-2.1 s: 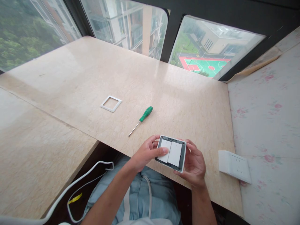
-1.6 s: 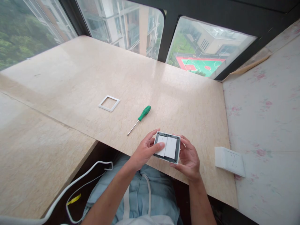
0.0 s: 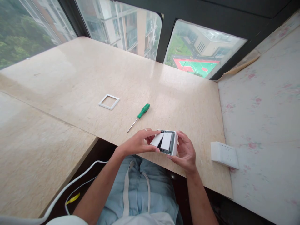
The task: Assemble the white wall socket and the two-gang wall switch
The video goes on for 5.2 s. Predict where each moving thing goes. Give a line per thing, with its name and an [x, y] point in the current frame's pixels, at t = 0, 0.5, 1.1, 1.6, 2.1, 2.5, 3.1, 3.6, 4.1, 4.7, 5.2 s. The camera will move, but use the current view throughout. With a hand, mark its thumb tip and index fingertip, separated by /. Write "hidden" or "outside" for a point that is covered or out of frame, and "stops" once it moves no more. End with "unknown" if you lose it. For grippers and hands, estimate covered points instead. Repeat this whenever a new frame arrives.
white two-gang switch body: [168, 142] [167, 140] [167, 138] [167, 138] [167, 139] [166, 140] [166, 140] [168, 145] [165, 150] [164, 148] [166, 141]
white switch rocker button: [157, 140] [156, 133] [158, 134] [158, 135] [159, 135] [158, 137] [159, 138] [159, 142] [157, 148] [158, 146] [160, 140]
left hand: [161, 152]/[163, 134] [156, 137]/[160, 134] [158, 140]/[160, 134] [159, 142]/[159, 134] [158, 142]/[160, 135] [159, 146]/[160, 132] [159, 149]/[161, 133] [160, 155]/[161, 136] [160, 145]/[160, 132] [163, 143]/[159, 130] [164, 142]/[160, 129]
right hand: [167, 155]/[178, 134] [166, 153]/[177, 133] [165, 150]/[177, 131] [164, 151]/[176, 132] [163, 153]/[176, 133] [163, 155]/[174, 134] [163, 157]/[174, 135] [168, 161]/[178, 139] [169, 166]/[177, 141] [172, 165]/[178, 138] [173, 157]/[179, 131]

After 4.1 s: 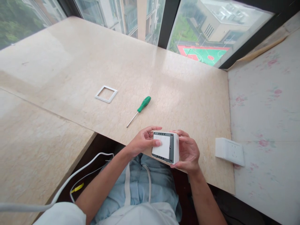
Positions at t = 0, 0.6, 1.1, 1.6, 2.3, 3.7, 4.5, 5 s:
white two-gang switch body: [166, 148] [166, 146] [168, 138] [158, 137] [160, 137] [163, 138] [171, 130] [175, 128]
white switch rocker button: [158, 145] [159, 144] [161, 136] [154, 136] [156, 137] [160, 137] [168, 127] [172, 125]
left hand: [162, 143]/[161, 128] [165, 142]/[160, 125] [165, 140]/[161, 125] [155, 130]/[154, 124] [157, 129]/[155, 123] [165, 150]/[157, 122] [171, 139]/[168, 114] [173, 136]/[170, 115]
right hand: [171, 166]/[180, 139] [174, 165]/[182, 136] [175, 156]/[182, 127] [166, 153]/[170, 126] [165, 145]/[169, 126] [172, 132]/[172, 128] [167, 140]/[181, 121] [171, 140]/[174, 130]

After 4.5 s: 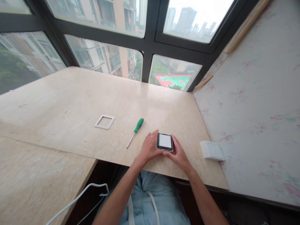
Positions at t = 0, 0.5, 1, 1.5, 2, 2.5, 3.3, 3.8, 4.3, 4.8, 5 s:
white square switch frame: [105, 122] [105, 122] [105, 122] [105, 122] [105, 122] [106, 123] [165, 135] [170, 138] [168, 141] stops
left hand: [167, 150]/[160, 130] [168, 148]/[162, 130] [167, 148]/[162, 131] [157, 148]/[151, 130] [110, 127]/[94, 120] [111, 127]/[96, 119] [168, 142]/[156, 129] [174, 147]/[162, 133] [173, 150]/[160, 136] [167, 148]/[159, 136] [166, 147]/[159, 136]
right hand: [164, 152]/[171, 134] [167, 151]/[167, 141] [168, 150]/[165, 142] [168, 149]/[174, 136] [168, 149]/[174, 136] [168, 149]/[174, 136] [173, 150]/[181, 137] [171, 152]/[183, 139] [172, 151]/[182, 137] [172, 148]/[177, 132] [171, 148]/[176, 132]

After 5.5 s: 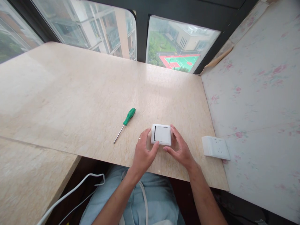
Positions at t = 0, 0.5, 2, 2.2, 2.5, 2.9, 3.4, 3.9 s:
left hand: [156, 141]/[151, 129] [159, 140]/[155, 126] [160, 146]/[155, 125] [157, 141]/[155, 123] [159, 143]/[156, 124] [160, 145]/[156, 124] [160, 146]/[156, 124] [162, 142]/[153, 124]

